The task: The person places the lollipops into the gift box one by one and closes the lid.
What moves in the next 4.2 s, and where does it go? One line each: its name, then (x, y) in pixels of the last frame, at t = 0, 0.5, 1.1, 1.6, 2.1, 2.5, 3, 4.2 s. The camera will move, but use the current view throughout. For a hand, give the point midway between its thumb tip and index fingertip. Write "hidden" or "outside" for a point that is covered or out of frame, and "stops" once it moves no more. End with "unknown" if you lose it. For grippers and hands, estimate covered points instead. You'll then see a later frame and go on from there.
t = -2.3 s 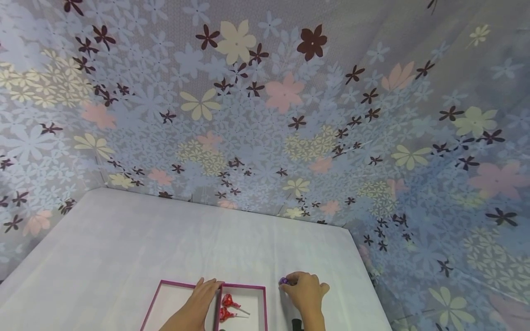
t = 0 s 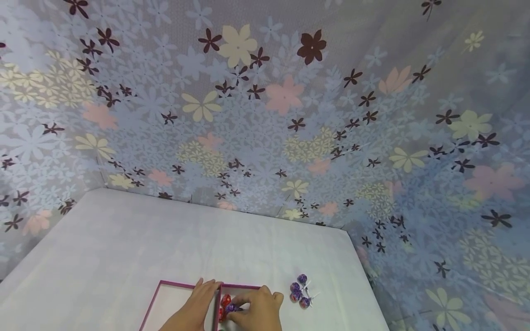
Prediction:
purple lollipop: (230, 309) (231, 317) (230, 324) stops
right hand: (235, 308) (237, 317) (236, 323) (236, 324) (239, 324) (239, 325) (253, 305) (308, 290)

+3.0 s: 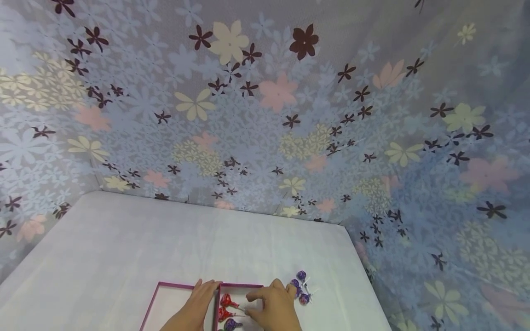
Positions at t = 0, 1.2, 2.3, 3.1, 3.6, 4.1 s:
purple lollipop: (304, 298) (304, 298) (306, 297) (304, 296) (297, 293) (279, 289)
right hand: (252, 303) (307, 287) (311, 295) (310, 295) (303, 290) (284, 287)

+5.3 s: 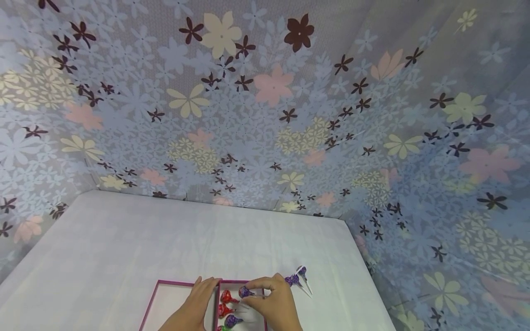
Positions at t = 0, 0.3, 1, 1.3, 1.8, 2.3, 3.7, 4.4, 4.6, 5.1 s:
purple lollipop: (244, 292) (238, 297) (235, 307) (235, 311) stops
right hand: (251, 291) (245, 296) (241, 307) (241, 312) (241, 313) (241, 311) (264, 291) (291, 279) (293, 280) (295, 279)

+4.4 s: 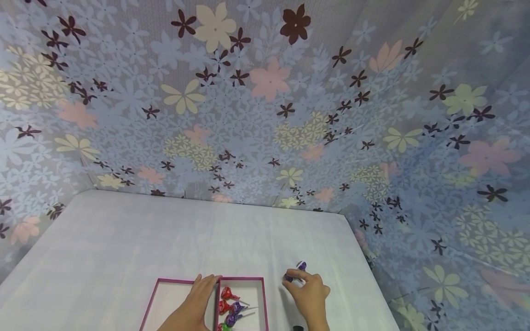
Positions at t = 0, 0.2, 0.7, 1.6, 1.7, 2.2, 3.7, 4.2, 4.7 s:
purple lollipop: (287, 278) (287, 277) (289, 277) (290, 280) (289, 280) (290, 280) (272, 275) (261, 275) (246, 283)
right hand: (290, 275) (293, 275) (295, 275) (294, 278) (294, 278) (294, 278) (275, 273) (264, 274) (251, 281)

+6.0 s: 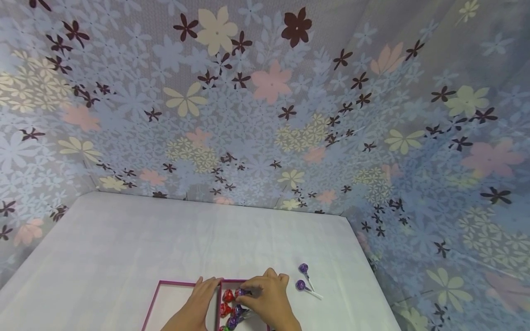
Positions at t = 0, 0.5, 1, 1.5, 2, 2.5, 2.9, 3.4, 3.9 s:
right hand: (244, 291) (242, 293) (242, 293) (241, 293) (242, 293) (251, 286) (272, 275) (297, 277) (302, 280)

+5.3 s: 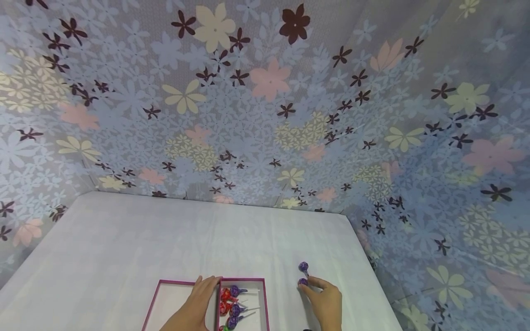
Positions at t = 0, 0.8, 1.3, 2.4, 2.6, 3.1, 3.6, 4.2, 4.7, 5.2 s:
purple lollipop: (302, 282) (301, 282) (293, 274) (258, 282) (250, 286) (235, 299) (232, 306) (233, 309) stops
right hand: (309, 280) (308, 281) (299, 275) (264, 281) (257, 284) (241, 297) (239, 305) (241, 307) (243, 311) (246, 313)

